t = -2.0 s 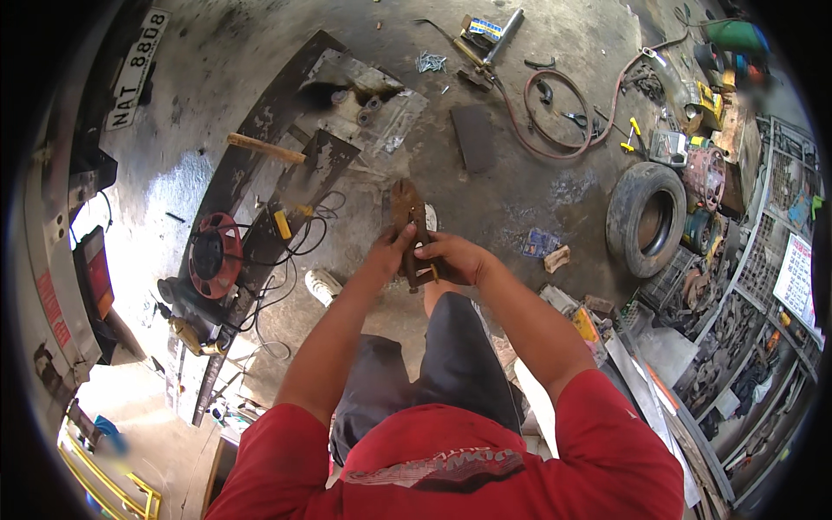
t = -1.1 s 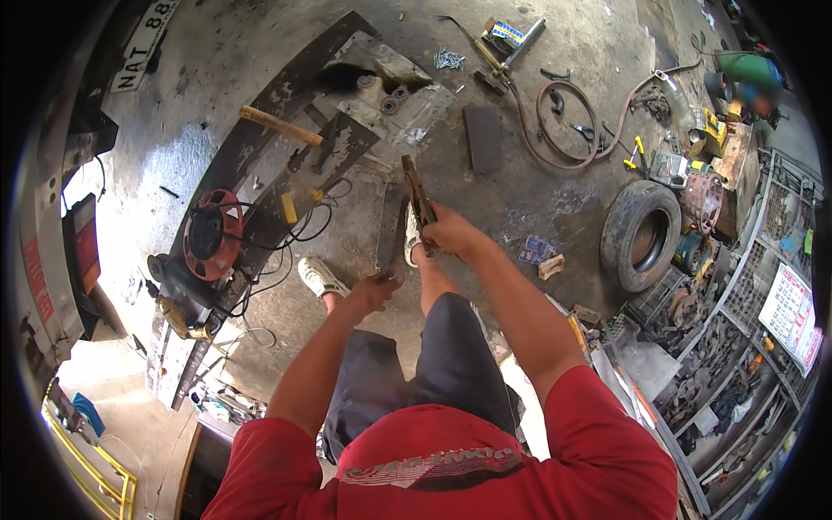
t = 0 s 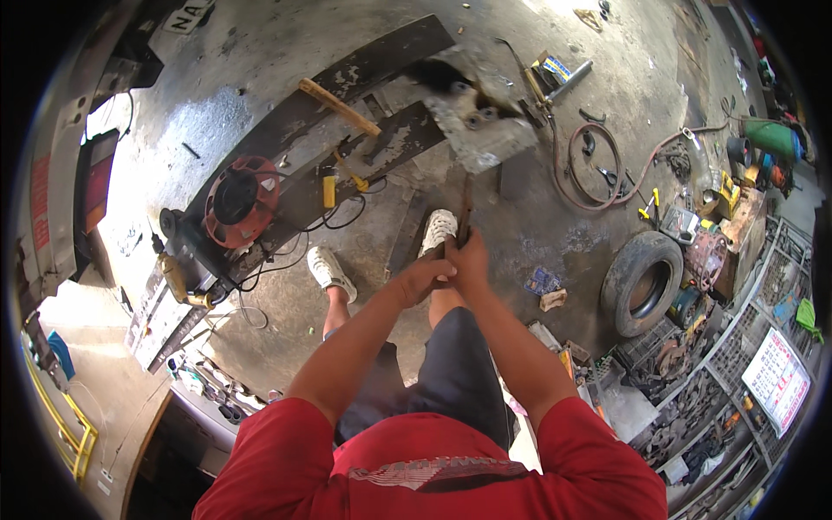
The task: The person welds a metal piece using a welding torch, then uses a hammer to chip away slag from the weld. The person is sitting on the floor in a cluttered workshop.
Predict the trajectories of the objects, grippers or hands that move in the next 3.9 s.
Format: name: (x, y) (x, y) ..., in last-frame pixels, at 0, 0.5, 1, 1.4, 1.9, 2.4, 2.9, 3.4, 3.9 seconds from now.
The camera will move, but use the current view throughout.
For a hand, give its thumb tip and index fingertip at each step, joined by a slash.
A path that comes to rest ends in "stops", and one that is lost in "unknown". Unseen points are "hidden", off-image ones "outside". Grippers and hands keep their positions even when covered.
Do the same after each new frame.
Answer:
rusty locking pliers: (464, 224) (425, 243) (152, 212) (191, 276) (455, 219) (444, 196) (454, 188) (454, 189) (461, 187)
scorched metal plate with welded nuts: (473, 109) (463, 103) (195, 22) (218, 62) (510, 157) (492, 162) (499, 158) (500, 159) (506, 158)
wooden-handled chipping hammer: (345, 109) (345, 109) (350, 108) (434, 224) (558, 315) (546, 228) (567, 189) (523, 190) (523, 193)
left hand: (456, 269)/(455, 247) (428, 277)/(406, 231) (172, 254)/(175, 216) (225, 328)/(218, 273) (455, 235)/(458, 219) (446, 207)/(441, 196) (445, 199)/(441, 195) (445, 198)/(442, 195) (452, 200)/(448, 196)
right hand: (449, 237)/(460, 231) (400, 308)/(402, 269) (338, 116)/(369, 102) (424, 202)/(433, 176) (546, 323)/(549, 323) (540, 244)/(544, 246) (562, 207)/(569, 205) (521, 209)/(526, 210) (523, 209)/(527, 208)

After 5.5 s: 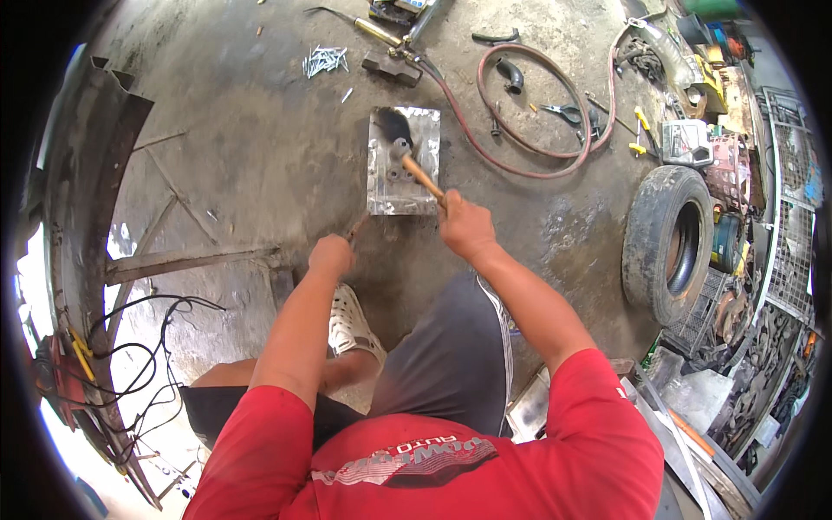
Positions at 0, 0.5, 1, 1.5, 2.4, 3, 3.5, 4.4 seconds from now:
wooden-handled chipping hammer: (424, 179) (425, 165) (433, 171) (428, 170) (437, 147) (435, 188) (443, 206) (426, 191)
right hand: (447, 210)/(453, 205) (445, 187)/(453, 183) (445, 189)/(454, 186) (446, 188)/(452, 182) (450, 185)/(451, 177) (455, 203)/(455, 197) (461, 221)/(463, 218) (448, 217)/(449, 210)

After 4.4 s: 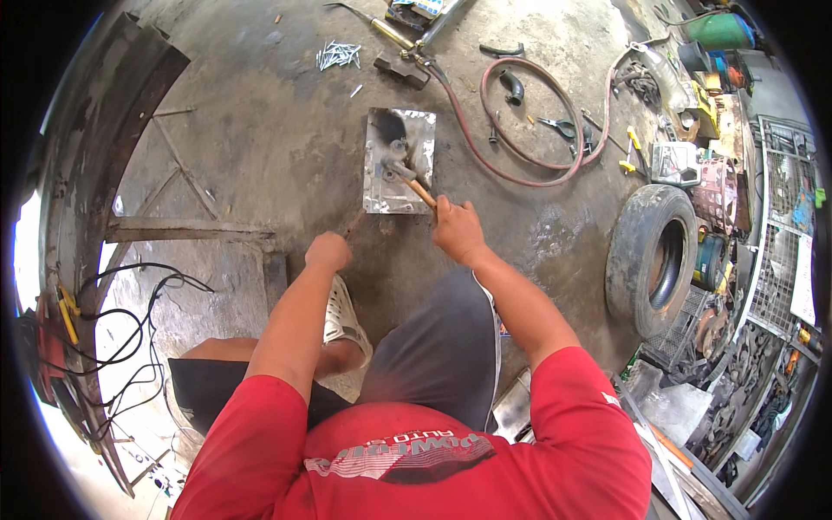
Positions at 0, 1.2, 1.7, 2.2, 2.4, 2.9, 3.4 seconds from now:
rusty locking pliers: (350, 230) (266, 200) (378, 186) (526, 281) (519, 297) (496, 290) (498, 290)
scorched metal plate with welded nuts: (399, 161) (372, 113) (499, 123) (590, 230) (585, 268) (558, 264) (560, 263)
wooden-handled chipping hammer: (421, 192) (484, 236) (486, 307) (493, 310) stops
left hand: (339, 256)/(335, 253) (275, 219)/(258, 207) (390, 208)/(375, 208) (544, 291)/(519, 277) (435, 233)/(423, 194) (196, 280)/(221, 292) (215, 282)/(238, 296)
right hand: (440, 219)/(441, 213) (482, 255)/(484, 252) (474, 293)/(484, 290) (509, 294)/(507, 283) (505, 296)/(511, 290) (478, 295)/(473, 293) (484, 290)/(478, 289)

